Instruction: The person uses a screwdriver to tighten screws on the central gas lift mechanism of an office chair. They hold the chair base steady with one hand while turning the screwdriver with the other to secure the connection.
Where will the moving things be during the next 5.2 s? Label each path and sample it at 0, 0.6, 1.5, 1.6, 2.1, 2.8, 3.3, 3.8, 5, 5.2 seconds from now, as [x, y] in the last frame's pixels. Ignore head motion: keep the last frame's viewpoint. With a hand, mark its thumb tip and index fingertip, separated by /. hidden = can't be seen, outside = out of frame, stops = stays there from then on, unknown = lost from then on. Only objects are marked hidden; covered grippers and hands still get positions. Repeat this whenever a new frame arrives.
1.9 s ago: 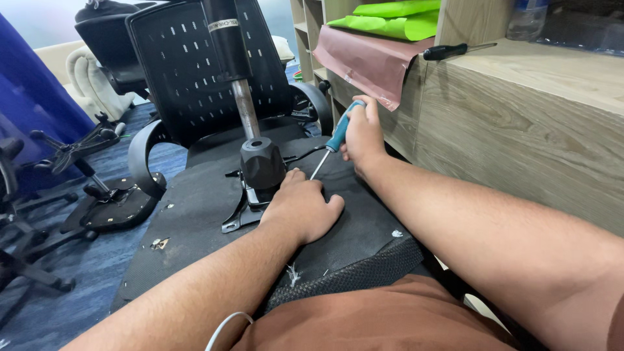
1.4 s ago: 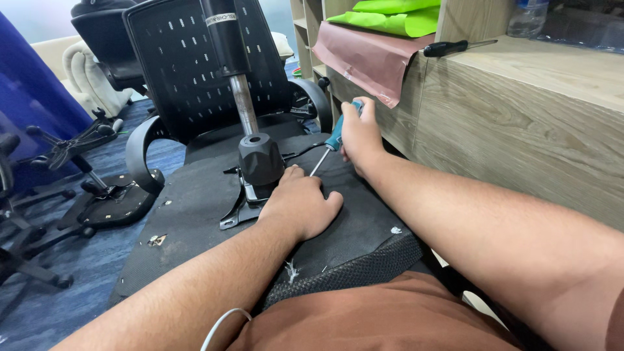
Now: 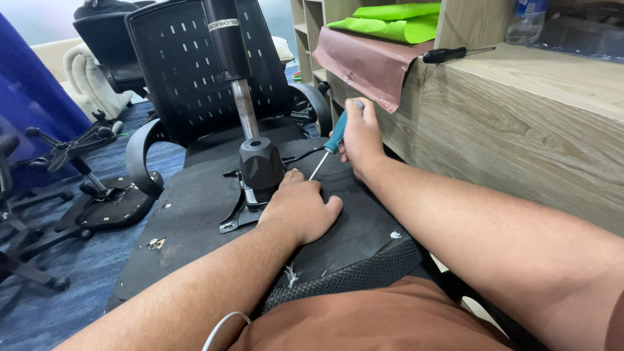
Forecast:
right hand: [348, 107]/[347, 109] [342, 109]/[349, 106] [333, 117]/[357, 102] [343, 114]/[356, 102] [351, 112]/[352, 103] [342, 110]/[352, 100] [345, 100]/[350, 88] [336, 108]/[351, 101] [329, 110]/[352, 93] [345, 114]/[350, 96]

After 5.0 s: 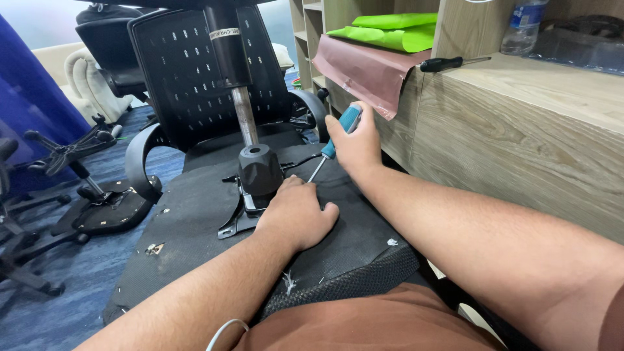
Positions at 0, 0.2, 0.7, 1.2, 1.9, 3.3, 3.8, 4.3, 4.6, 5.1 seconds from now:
right hand: [329, 118]/[352, 101] [344, 121]/[350, 104] [337, 116]/[347, 105] [337, 115]/[350, 107] [335, 115]/[349, 107] [341, 123]/[348, 112] [345, 117]/[347, 106] stops

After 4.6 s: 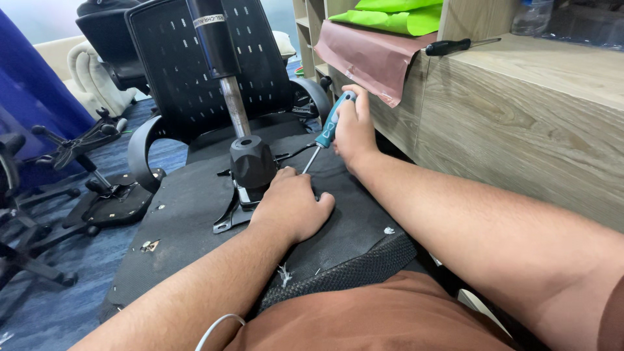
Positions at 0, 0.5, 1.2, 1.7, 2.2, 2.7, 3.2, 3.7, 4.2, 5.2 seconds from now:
right hand: [342, 107]/[342, 94] [340, 102]/[340, 97] [333, 104]/[344, 97] [343, 105]/[342, 98] [331, 97]/[341, 92] [338, 104]/[347, 92] [342, 106]/[341, 93] [337, 101]/[344, 88] [322, 102]/[343, 88] [343, 107]/[342, 98]

